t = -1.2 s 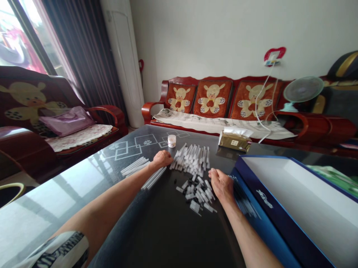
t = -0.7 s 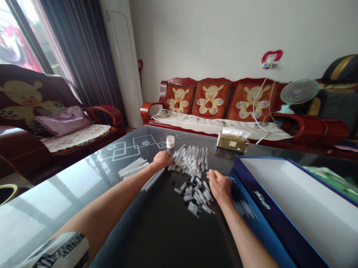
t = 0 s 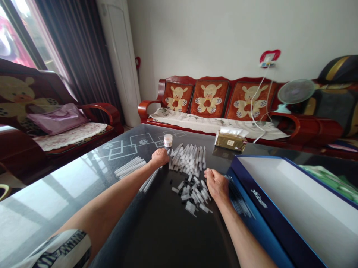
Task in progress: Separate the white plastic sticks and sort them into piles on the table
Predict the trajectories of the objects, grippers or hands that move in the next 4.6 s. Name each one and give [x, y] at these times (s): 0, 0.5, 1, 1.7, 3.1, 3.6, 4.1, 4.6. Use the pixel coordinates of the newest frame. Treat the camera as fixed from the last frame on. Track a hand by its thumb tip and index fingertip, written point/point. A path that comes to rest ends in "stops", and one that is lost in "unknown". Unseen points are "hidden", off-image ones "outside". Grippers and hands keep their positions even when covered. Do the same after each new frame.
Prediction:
white plastic stick: [169, 153] [186, 165] [190, 167] [183, 168] stops
left hand: [166, 157]/[165, 156] [184, 166]/[188, 165] [188, 169]/[192, 166] [196, 172]/[195, 171] stops
right hand: [209, 169]/[204, 173] [211, 169]/[207, 167] [205, 170]/[203, 169] [200, 171]/[198, 170] stops

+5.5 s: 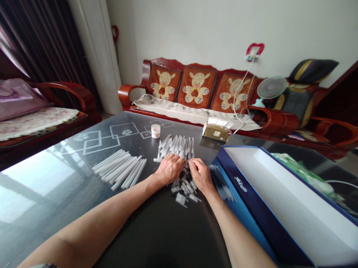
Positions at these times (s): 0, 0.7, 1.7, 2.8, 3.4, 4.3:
white plastic stick: [173, 160] [173, 160] [169, 160] [174, 154] [190, 156] [183, 165]
left hand: [185, 164]/[183, 165] [184, 163]/[183, 164] [184, 163]/[182, 162] [185, 160]/[189, 157] [184, 157]/[184, 155] [186, 168]/[187, 165]
right hand: [191, 162]/[187, 163] [191, 164]/[188, 164] [192, 164]/[188, 163] [201, 165]/[198, 160] [208, 159]/[206, 158] [195, 161]/[196, 160]

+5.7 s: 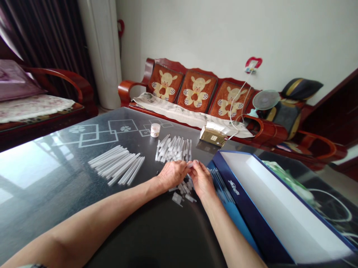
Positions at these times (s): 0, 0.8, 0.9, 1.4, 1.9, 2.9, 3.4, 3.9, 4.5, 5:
white plastic stick: [181, 166] [182, 167] [181, 167] [179, 172] [182, 169] [177, 164] [140, 146] hidden hidden hidden
left hand: [189, 168]/[185, 172] [189, 169]/[185, 172] [190, 168]/[186, 172] [194, 164]/[190, 172] [191, 167]/[187, 175] [182, 158]/[181, 162] [150, 143]/[149, 146] unknown

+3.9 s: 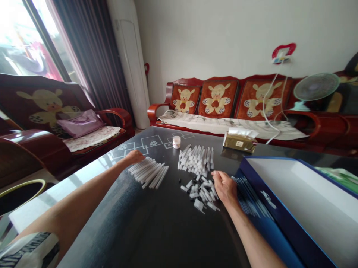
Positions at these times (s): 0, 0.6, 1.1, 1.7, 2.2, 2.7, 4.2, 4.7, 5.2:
white plastic stick: hidden hidden [179, 160] [175, 158] [190, 163] [200, 168] [193, 170] stops
right hand: [216, 172]/[211, 174] [217, 172]/[211, 174] [216, 172]/[211, 174] [217, 172]/[211, 174] [220, 170]/[215, 168] [218, 170]/[216, 170] [212, 174]/[210, 171] stops

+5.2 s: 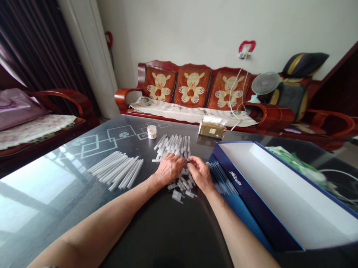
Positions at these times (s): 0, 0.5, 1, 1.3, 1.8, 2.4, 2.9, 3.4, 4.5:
white plastic stick: [171, 161] [171, 161] [170, 160] [170, 159] [166, 160] [167, 158] [167, 157] [168, 159] [170, 150]
thin pen refill: hidden hidden hidden hidden [192, 159] [187, 160] [213, 166] hidden hidden
left hand: [186, 164]/[183, 164] [186, 164]/[182, 164] [185, 163]/[182, 163] [184, 162]/[181, 162] [184, 163]/[183, 160] [184, 163]/[181, 162] [179, 160]/[181, 158] [181, 162]/[183, 161] [175, 145]/[179, 146]
right hand: [190, 163]/[188, 159] [190, 162]/[189, 159] [191, 161]/[189, 161] [190, 164]/[188, 162] [198, 158]/[196, 158] [188, 165]/[184, 161] [215, 167]/[213, 169] [197, 165]/[194, 162] [185, 160]/[184, 160]

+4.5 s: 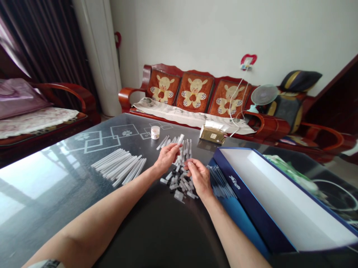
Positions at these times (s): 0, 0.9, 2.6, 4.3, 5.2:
white plastic stick: [175, 151] [182, 165] [168, 156] [115, 146] hidden
left hand: [180, 146]/[183, 148] [192, 164]/[188, 168] [178, 157]/[178, 158] [131, 139]/[129, 140] [156, 150]/[155, 147]
right hand: [189, 162]/[187, 161] [197, 159]/[196, 161] [197, 162]/[194, 160] stops

